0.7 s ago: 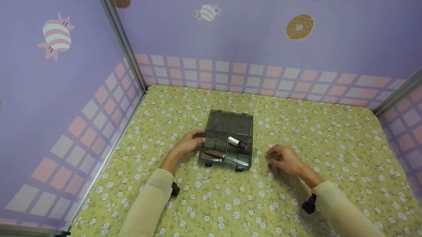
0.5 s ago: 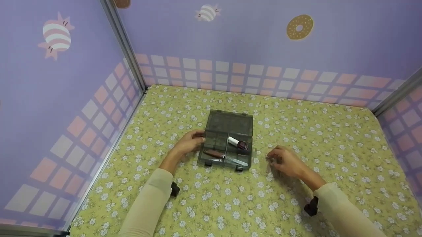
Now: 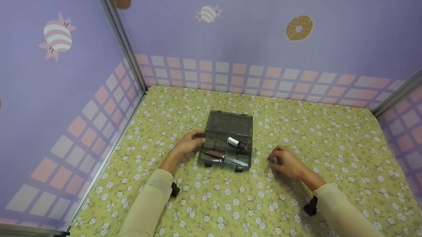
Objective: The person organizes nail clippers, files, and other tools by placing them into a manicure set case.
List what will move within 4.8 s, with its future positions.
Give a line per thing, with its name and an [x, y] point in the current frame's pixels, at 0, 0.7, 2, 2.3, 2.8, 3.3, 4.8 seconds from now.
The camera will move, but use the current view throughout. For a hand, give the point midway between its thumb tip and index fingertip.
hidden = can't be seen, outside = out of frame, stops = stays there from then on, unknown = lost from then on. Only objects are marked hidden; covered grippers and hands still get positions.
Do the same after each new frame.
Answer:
thin metal manicure tool: [270, 167] [271, 166] [239, 149] [235, 152] [234, 154] [237, 157] [237, 157]
right hand: [266, 159] [267, 161] [241, 149] [237, 149] [236, 149] [255, 149] [283, 168]

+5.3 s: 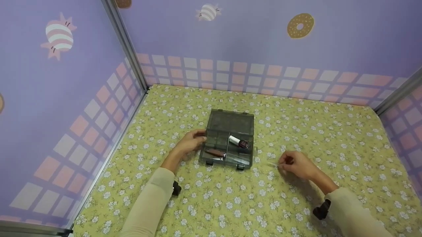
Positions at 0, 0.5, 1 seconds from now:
slim silver nail file: [274, 165] [255, 154] [240, 149]
right hand: [277, 162] [259, 153] [243, 149]

